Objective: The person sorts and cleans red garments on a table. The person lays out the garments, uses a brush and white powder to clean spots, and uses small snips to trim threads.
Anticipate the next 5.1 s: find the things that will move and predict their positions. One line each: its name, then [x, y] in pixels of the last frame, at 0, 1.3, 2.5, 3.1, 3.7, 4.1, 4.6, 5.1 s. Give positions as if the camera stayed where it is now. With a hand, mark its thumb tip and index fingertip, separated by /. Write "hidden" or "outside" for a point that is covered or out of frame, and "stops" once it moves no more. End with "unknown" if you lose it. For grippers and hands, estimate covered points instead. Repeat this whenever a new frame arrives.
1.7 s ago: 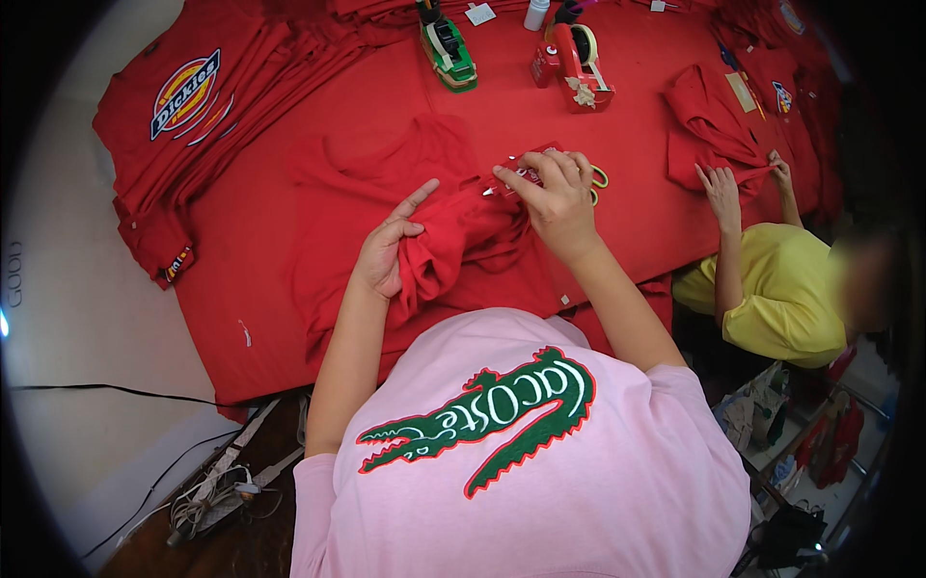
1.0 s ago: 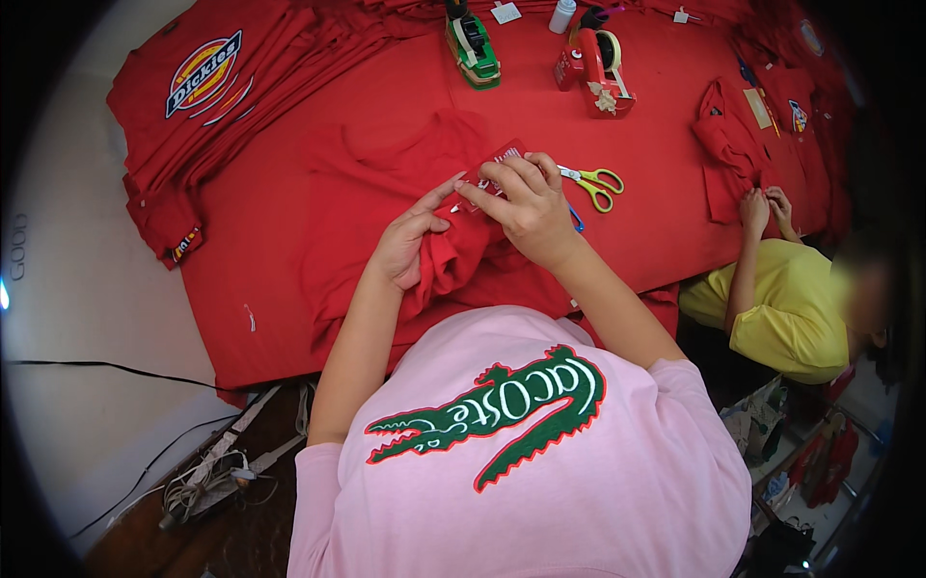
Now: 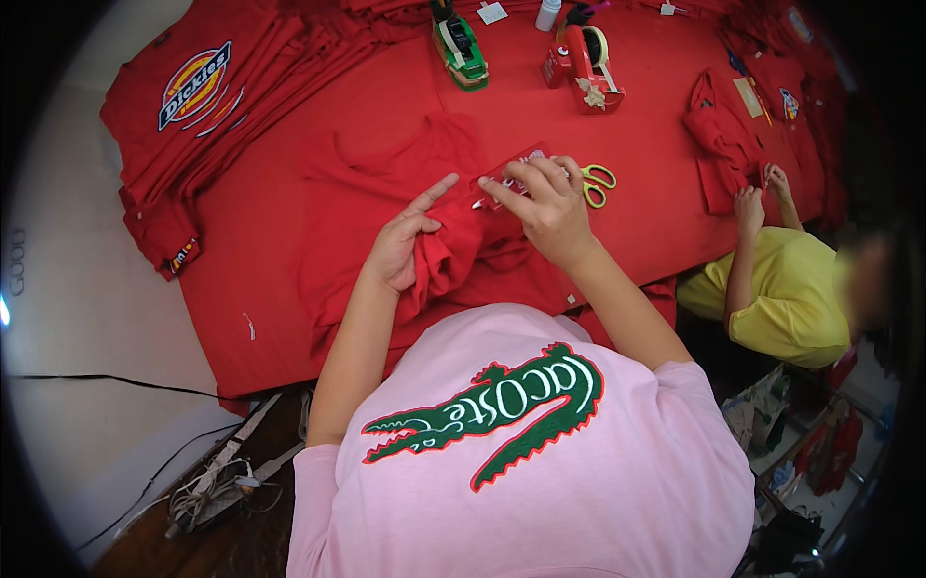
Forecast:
red sleeveless Dickies shirt: [457, 251] [460, 246] [471, 237] [463, 228] [473, 229] [465, 281] [473, 233] [436, 253]
small red fluid can with white nozzle: [518, 172] [530, 169] [542, 103] stops
left hand: [437, 227]/[458, 181] [432, 221]/[449, 174] [447, 193]/[452, 188] [380, 181]/[386, 201] [372, 186]/[386, 197] [380, 177]/[396, 180] [378, 181]/[398, 179] [391, 177]/[397, 193]
right hand: [514, 197]/[493, 180] [527, 192]/[505, 177] [506, 152]/[515, 124] [373, 238]/[399, 233] [370, 239]/[389, 238] [372, 197]/[390, 201] [354, 219]/[381, 220] [391, 196]/[403, 197]

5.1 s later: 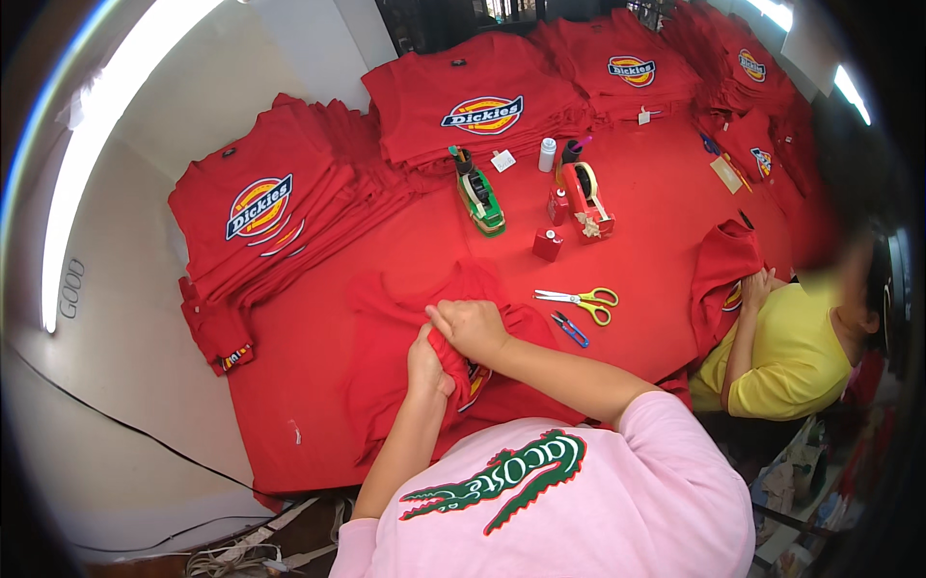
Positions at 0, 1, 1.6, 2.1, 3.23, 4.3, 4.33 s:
red sleeveless Dickies shirt: [466, 379] [470, 393] [466, 375] [454, 361] [471, 363] [476, 368] [477, 373]
left hand: [426, 317]/[432, 330] [425, 320]/[441, 322] [433, 313]/[446, 315] [393, 305]/[419, 309] [436, 308]/[453, 303] [447, 320]/[463, 318] [448, 320]/[463, 317]
right hand: [427, 332]/[437, 333] [424, 343]/[440, 349] [433, 319]/[449, 326] [456, 292]/[451, 307] [440, 283]/[438, 275] [434, 307]/[425, 302] [432, 309]/[424, 305]

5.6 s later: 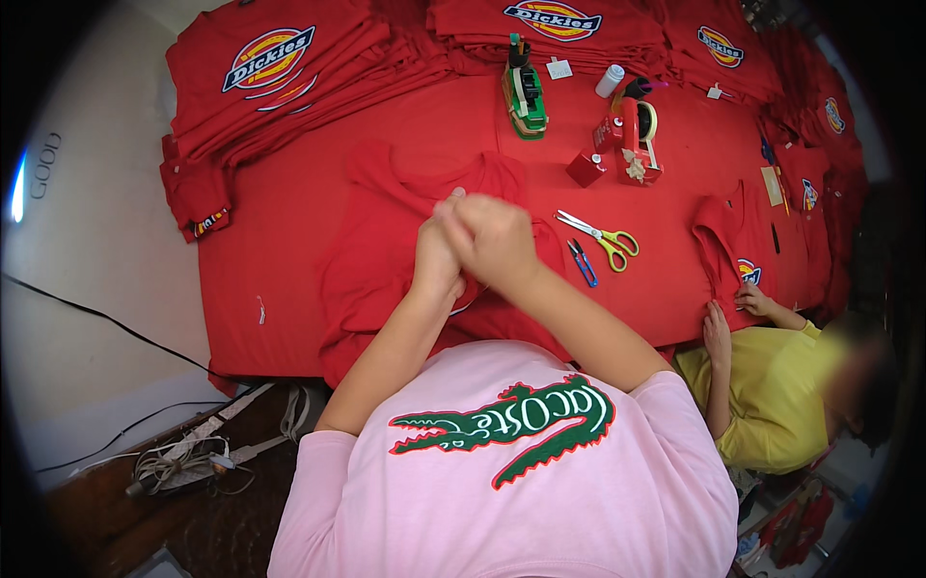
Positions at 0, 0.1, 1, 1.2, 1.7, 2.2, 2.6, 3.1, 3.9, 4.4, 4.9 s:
red sleeveless Dickies shirt: [480, 303] [481, 275] [478, 266] [472, 261] [528, 260] [469, 292] [466, 300] [512, 265] [471, 266] [430, 249] [430, 245]
left hand: [450, 199]/[473, 207] [460, 195]/[480, 199] [444, 199]/[468, 208] [417, 183]/[442, 200] [412, 195]/[422, 227] [429, 205]/[451, 203] [432, 199]/[443, 216] [441, 210]/[455, 223] [429, 197]/[454, 205] [351, 178]/[364, 190] [339, 169]/[359, 179]
right hand: [444, 213]/[466, 223] [455, 191]/[476, 203] [463, 182]/[484, 200] [475, 201]/[470, 212] [418, 261]/[435, 259] [447, 199]/[467, 212] [446, 218]/[460, 224] [421, 275]/[440, 271] [483, 191]/[487, 205] [477, 152]/[469, 162] [484, 141]/[477, 155]

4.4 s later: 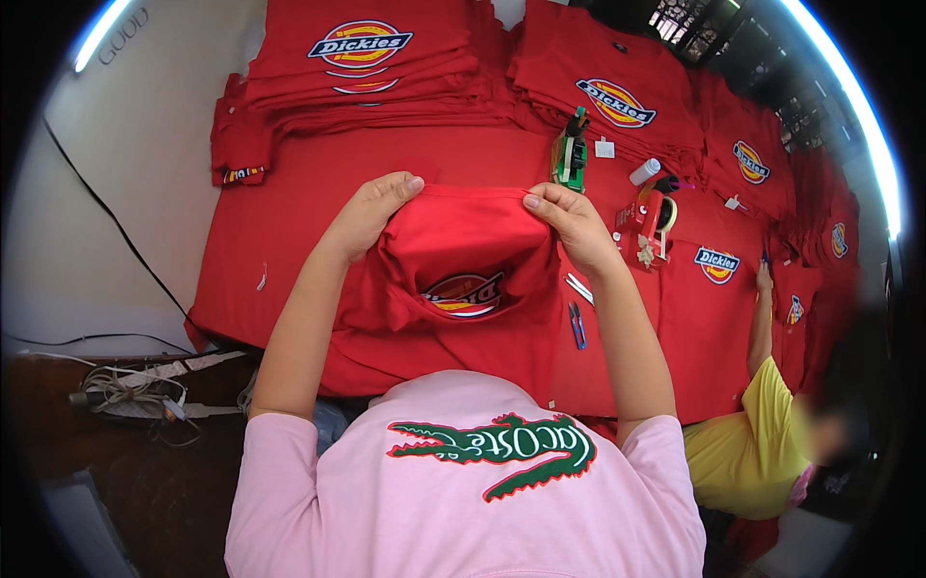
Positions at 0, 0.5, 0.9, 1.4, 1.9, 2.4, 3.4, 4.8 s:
red sleeveless Dickies shirt: [463, 267] [467, 264] [471, 264] [489, 309] [483, 329] [486, 274] [460, 286] [460, 301]
left hand: [416, 180]/[423, 195] [410, 168]/[422, 184] [412, 179]/[417, 193] [492, 209]/[512, 218] [488, 225]/[496, 241] [470, 195]/[472, 195] [272, 255]/[319, 259] [433, 191]/[442, 154]
right hand: [531, 197]/[520, 204] [541, 190]/[530, 200] [544, 186]/[532, 196] [493, 199]/[503, 206] [461, 246]/[471, 249] [522, 193]/[540, 211] [673, 283]/[638, 281] [536, 224]/[535, 208]

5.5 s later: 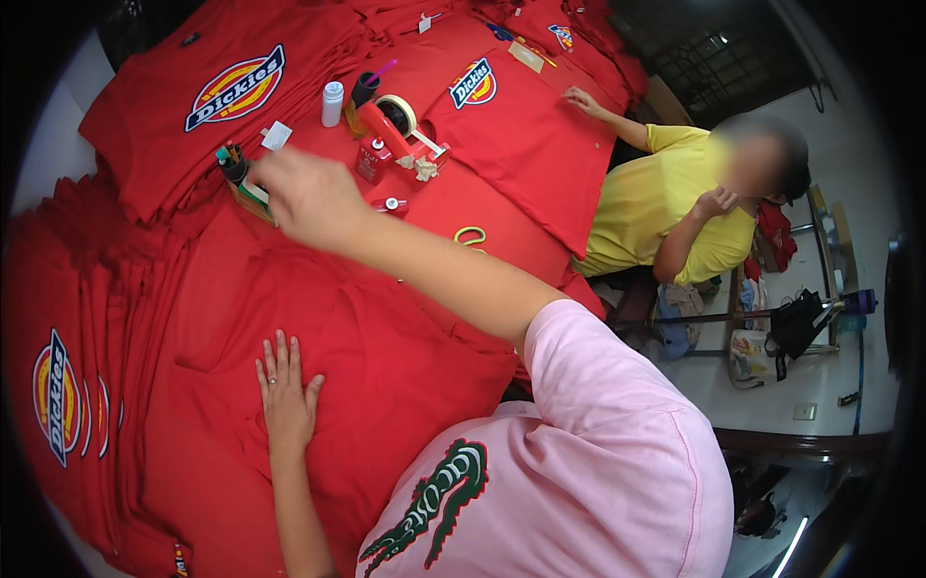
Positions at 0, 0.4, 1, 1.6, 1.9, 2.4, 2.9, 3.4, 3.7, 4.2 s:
small white powder bottle: [331, 104] [331, 104] [311, 91] [440, 274] [478, 292] [380, 308] [303, 348] [332, 349] [326, 352] [325, 352]
left hand: [313, 374]/[291, 340] [294, 332]/[278, 298] [294, 333]/[279, 297] [287, 401]/[253, 373] [314, 443]/[276, 425] [308, 422]/[277, 403] [322, 408]/[285, 386] [315, 410]/[282, 390] [313, 410]/[280, 389] unknown
right hand: [274, 195]/[260, 181] [328, 96]/[335, 72] [311, 105]/[320, 91] [442, 290]/[440, 263] [469, 304]/[486, 273] [396, 322]/[376, 306] [325, 362]/[305, 341] [351, 362]/[338, 340] stops

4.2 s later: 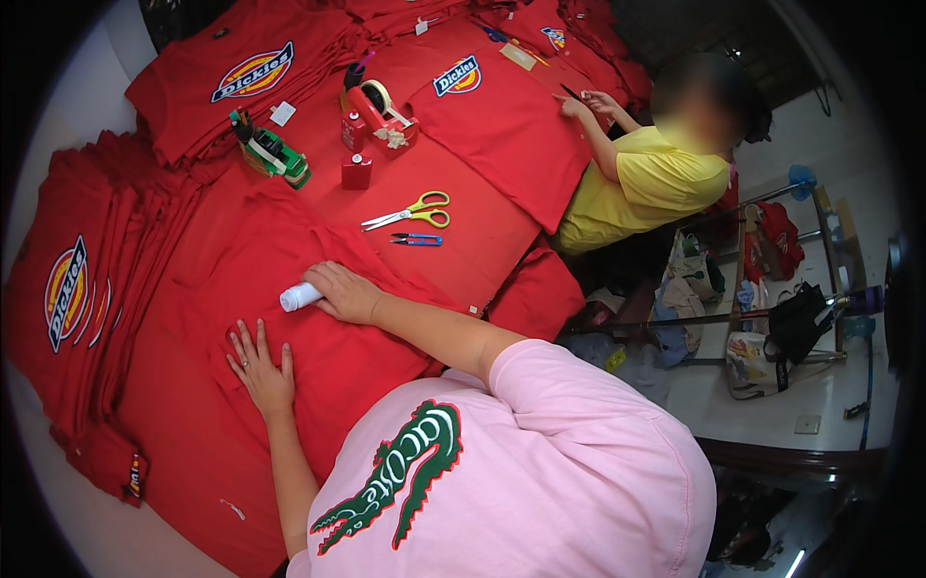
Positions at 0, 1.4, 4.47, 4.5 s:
small white powder bottle: [302, 296] [484, 202] [490, 218] [487, 216]
right hand: [319, 305]/[306, 277] [473, 209]/[483, 199] [479, 224]/[490, 205] [475, 224]/[486, 204]

